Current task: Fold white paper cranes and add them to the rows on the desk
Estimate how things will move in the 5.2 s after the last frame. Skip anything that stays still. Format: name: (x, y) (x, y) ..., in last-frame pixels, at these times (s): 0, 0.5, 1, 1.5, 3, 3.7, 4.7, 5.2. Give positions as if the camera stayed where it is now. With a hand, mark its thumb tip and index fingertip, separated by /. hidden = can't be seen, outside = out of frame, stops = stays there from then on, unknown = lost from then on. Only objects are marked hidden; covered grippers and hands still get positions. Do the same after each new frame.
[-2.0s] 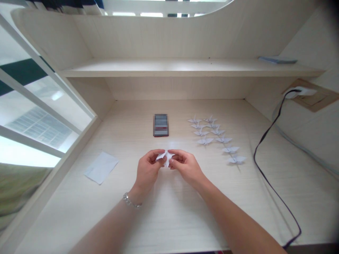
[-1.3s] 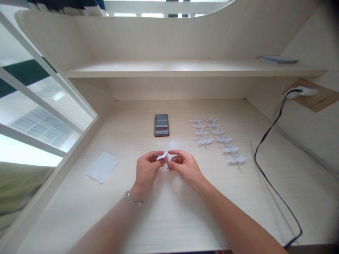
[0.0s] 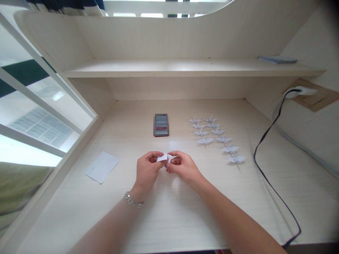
partly folded white origami paper: (166, 158) (166, 158) (168, 160) (170, 159) (172, 160) (171, 163) (171, 173) (172, 174)
left hand: (169, 160)/(163, 155) (169, 159)/(163, 155) (171, 161)/(169, 156) (171, 164)/(169, 154) (169, 158)/(169, 157) (169, 159)/(169, 159) (172, 170)/(174, 171) (171, 171)/(173, 172)
right hand: (166, 166)/(167, 156) (166, 169)/(167, 157) (169, 159)/(170, 155) (172, 157)/(172, 156) (172, 158)/(168, 158) (170, 157)/(169, 159) (173, 162)/(171, 156) (175, 156)/(174, 153)

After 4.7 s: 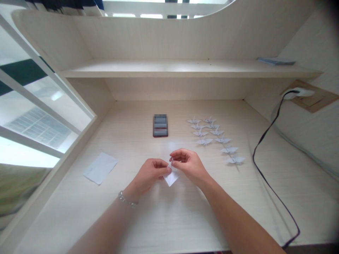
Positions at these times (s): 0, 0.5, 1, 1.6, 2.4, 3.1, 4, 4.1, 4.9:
partly folded white origami paper: (171, 174) (172, 175) (172, 176) (171, 174) (168, 163) (169, 164) (168, 164) (169, 162) (171, 161)
left hand: (172, 171)/(173, 172) (171, 172)/(172, 173) (172, 172)/(172, 174) (171, 170)/(171, 172) (171, 165)/(168, 157) (168, 161)/(167, 158) (169, 163)/(165, 157) (170, 163)/(167, 158) (172, 162)/(172, 168)
right hand: (172, 163)/(170, 157) (175, 157)/(173, 154) (173, 159)/(171, 156) (172, 159)/(171, 153) (170, 159)/(168, 160) (170, 160)/(169, 158) (170, 162)/(172, 160) (170, 160)/(175, 159) (172, 155)/(173, 153)

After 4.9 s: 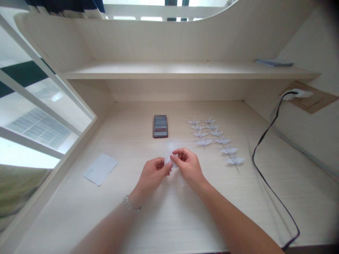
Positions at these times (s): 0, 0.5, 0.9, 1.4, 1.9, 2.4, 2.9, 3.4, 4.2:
partly folded white origami paper: (170, 162) (171, 162) (171, 159) (168, 159) (166, 156) (166, 158) (165, 158) (165, 157) (163, 166)
left hand: (171, 163)/(171, 169) (171, 165)/(172, 171) (168, 162)/(169, 166) (161, 158)/(163, 161) (164, 159)/(165, 156) (163, 158)/(163, 156) (162, 159)/(163, 155) (163, 159)/(161, 153) (165, 165)/(166, 161)
right hand: (172, 156)/(173, 154) (173, 155)/(173, 153) (173, 157)/(174, 152) (173, 155)/(173, 158) (171, 159)/(168, 158) (169, 161)/(166, 158) (171, 163)/(167, 159) (174, 156)/(170, 152) (169, 163)/(166, 162)

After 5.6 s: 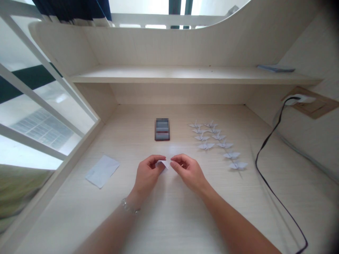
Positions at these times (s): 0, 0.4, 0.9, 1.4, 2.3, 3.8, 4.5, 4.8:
partly folded white origami paper: (165, 164) (165, 165) (166, 166) (168, 169) (168, 170) stops
left hand: (165, 164)/(166, 159) (168, 165)/(168, 159) (168, 165)/(168, 160) (170, 164)/(171, 160) (173, 167)/(175, 162) (174, 168)/(177, 165) (172, 167)/(175, 167) (174, 171)/(175, 176)

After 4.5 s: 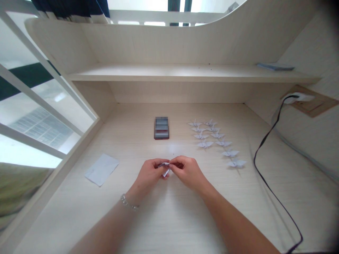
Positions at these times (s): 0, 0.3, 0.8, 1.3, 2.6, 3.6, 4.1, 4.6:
left hand: (171, 165)/(173, 165) (172, 169)/(174, 174) (171, 163)/(173, 161) (168, 166)/(169, 160) (168, 167)/(164, 162) (166, 159)/(169, 159) (169, 161)/(170, 161) (168, 160)/(168, 162)

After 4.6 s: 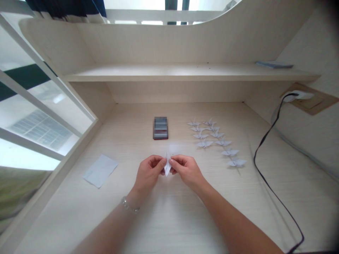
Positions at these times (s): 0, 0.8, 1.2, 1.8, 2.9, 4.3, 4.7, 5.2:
partly folded white origami paper: (168, 165) (169, 169) (171, 172) (171, 173) (170, 167) (171, 167) (172, 162) (168, 164)
left hand: (167, 161)/(167, 163) (170, 165)/(170, 166) (173, 167)/(173, 170) (173, 169)/(172, 172) (172, 166)/(168, 159) (173, 165)/(172, 172) (169, 168)/(168, 161) (166, 165)/(166, 163)

